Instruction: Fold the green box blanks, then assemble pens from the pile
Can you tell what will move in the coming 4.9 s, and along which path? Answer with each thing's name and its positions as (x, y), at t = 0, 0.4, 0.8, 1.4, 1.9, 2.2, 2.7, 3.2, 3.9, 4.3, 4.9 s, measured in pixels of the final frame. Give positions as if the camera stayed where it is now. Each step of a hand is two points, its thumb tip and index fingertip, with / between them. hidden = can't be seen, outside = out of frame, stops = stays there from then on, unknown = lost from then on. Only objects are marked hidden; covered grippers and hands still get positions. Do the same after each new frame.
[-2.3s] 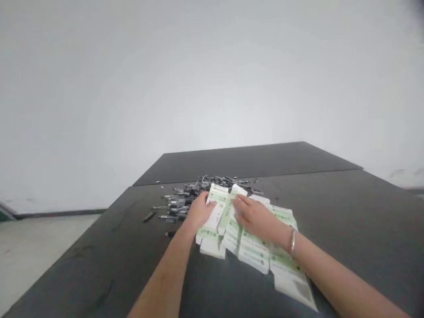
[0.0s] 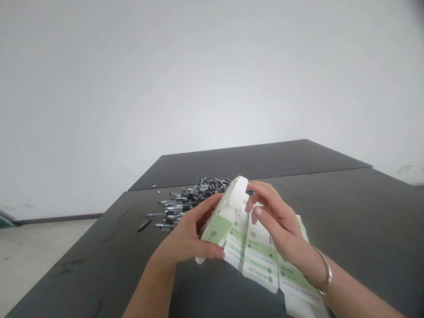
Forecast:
green and white pen box: (224, 219) (223, 222) (221, 228) (223, 242) (233, 213) (229, 213) (230, 217) (225, 214) stops
left hand: (226, 258)/(227, 197) (224, 265)/(233, 203) (223, 266)/(239, 213) (219, 255)/(242, 225) (246, 238)/(233, 186) (240, 223)/(232, 194) (242, 225)/(236, 199) (243, 228)/(227, 190) (239, 224)/(231, 195) (241, 226)/(233, 194) (236, 219)/(233, 194)
right hand: (257, 209)/(248, 188) (254, 216)/(242, 201) (259, 206)/(248, 201) (251, 196)/(247, 199) (249, 198)/(249, 205) (245, 206)/(245, 210) (240, 214)/(236, 216) (245, 210)/(240, 206) (246, 206)/(234, 201) (246, 208)/(235, 191) (237, 225)/(239, 189)

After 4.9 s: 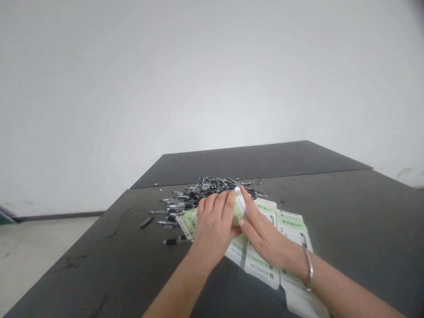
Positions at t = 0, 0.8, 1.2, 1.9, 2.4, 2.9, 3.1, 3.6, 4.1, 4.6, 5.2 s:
green and white pen box: (229, 212) (231, 210) (235, 209) (280, 166) (287, 174) (288, 173) (288, 174) (293, 175) stops
green and white pen box: (237, 250) (237, 250) (237, 250) (237, 250) (237, 250) (237, 250) (237, 250) (246, 229) (242, 223) (250, 208) (250, 203)
left hand: (239, 217)/(236, 193) (243, 220)/(233, 188) (243, 222)/(236, 192) (228, 210)/(233, 201) (225, 211)/(233, 204) (224, 209)/(232, 201) (225, 208)/(231, 201) (234, 216)/(229, 204) (231, 216)/(226, 201) (227, 206)/(226, 197) (246, 221)/(228, 186)
right hand: (241, 222)/(243, 188) (242, 208)/(239, 191) (251, 196)/(248, 192) (291, 178)/(292, 180) (299, 178)/(299, 179) (301, 176)/(300, 177) (299, 176)/(300, 176) (254, 200)/(247, 193) (257, 199)/(251, 188) (260, 192)/(258, 193) (248, 207)/(250, 201)

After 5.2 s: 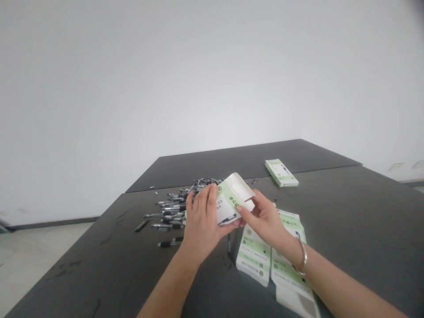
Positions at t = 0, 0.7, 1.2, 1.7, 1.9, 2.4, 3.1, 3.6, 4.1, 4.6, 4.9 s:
green and white pen box: (227, 203) (224, 206) (224, 207) (223, 208) (222, 209) (221, 210) stops
left hand: (236, 220)/(218, 187) (221, 217)/(218, 190) (222, 218)/(219, 190) (222, 219)/(222, 193) (222, 219)/(223, 193) (221, 220)/(224, 193) (222, 220)/(224, 192) (225, 221)/(225, 192) stops
right hand: (237, 207)/(240, 201) (250, 211)/(242, 195) (247, 211)/(239, 195) (242, 209)/(241, 188) (246, 211)/(244, 183) (246, 212)/(235, 196) (250, 202)/(238, 188) (245, 204)/(236, 189) stops

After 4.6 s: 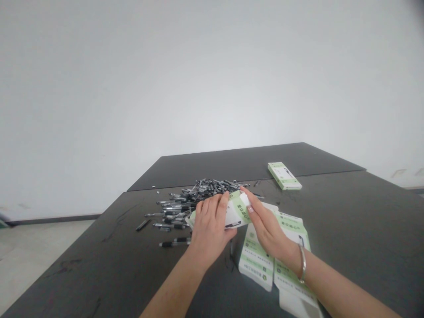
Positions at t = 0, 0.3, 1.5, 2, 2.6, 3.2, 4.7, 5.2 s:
green and white pen box: (227, 213) (227, 213) (223, 213) (230, 210) (288, 162) (288, 170) stops
left hand: (228, 223)/(230, 194) (229, 223)/(230, 194) (227, 219)/(226, 192) (229, 220)/(229, 191) (218, 205)/(217, 191) (212, 207)/(219, 196) (219, 212)/(227, 204) (250, 236)/(249, 227)
right hand: (249, 210)/(241, 188) (250, 209)/(240, 189) (245, 213)/(238, 190) (245, 206)/(241, 200) (293, 175)/(295, 178) (294, 173)/(292, 174) (290, 174)/(288, 176) (271, 198)/(271, 198)

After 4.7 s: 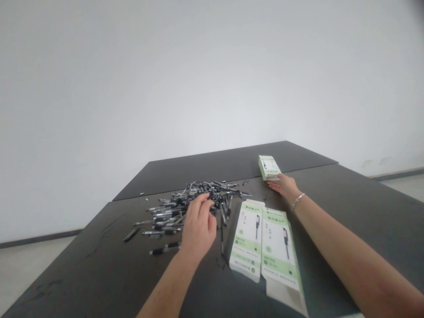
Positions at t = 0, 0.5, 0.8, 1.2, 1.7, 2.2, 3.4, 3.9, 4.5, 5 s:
green and white pen box: (248, 238) (248, 238) (248, 239) (238, 239) (201, 215) (201, 219) (202, 221) (202, 221) (203, 221) (199, 222)
left hand: (208, 213)/(215, 205) (238, 234)/(238, 225) (236, 232)/(236, 223) (230, 223)/(226, 205) (225, 226)/(205, 191) (228, 226)/(212, 194) (230, 227)/(219, 196) (230, 226)/(220, 197) (227, 226)/(220, 199) (230, 229)/(225, 201)
right hand: (274, 172)/(273, 174) (258, 196)/(258, 196) (258, 204)/(259, 205) (252, 192)/(253, 195) (239, 188)/(240, 190) (233, 208)/(232, 204) (232, 216)/(228, 211) (241, 208)/(228, 198) (235, 214)/(229, 194) (233, 218)/(229, 193)

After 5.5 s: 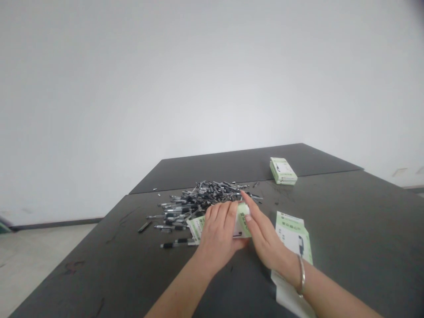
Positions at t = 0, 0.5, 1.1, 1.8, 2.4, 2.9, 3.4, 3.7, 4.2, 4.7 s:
green and white pen box: (227, 223) (230, 217) (226, 216) (232, 215) (260, 169) (267, 171) (272, 173) stops
left hand: (246, 233)/(240, 204) (237, 221)/(228, 196) (237, 219)/(226, 195) (242, 224)/(236, 197) (225, 213)/(229, 200) (221, 214)/(228, 203) (221, 215)/(229, 205) (221, 215)/(230, 206) (224, 217)/(233, 208) (230, 220)/(239, 212)
right hand: (247, 216)/(243, 193) (246, 219)/(238, 197) (244, 222)/(235, 199) (244, 209)/(244, 210) (265, 173)/(262, 173) unknown

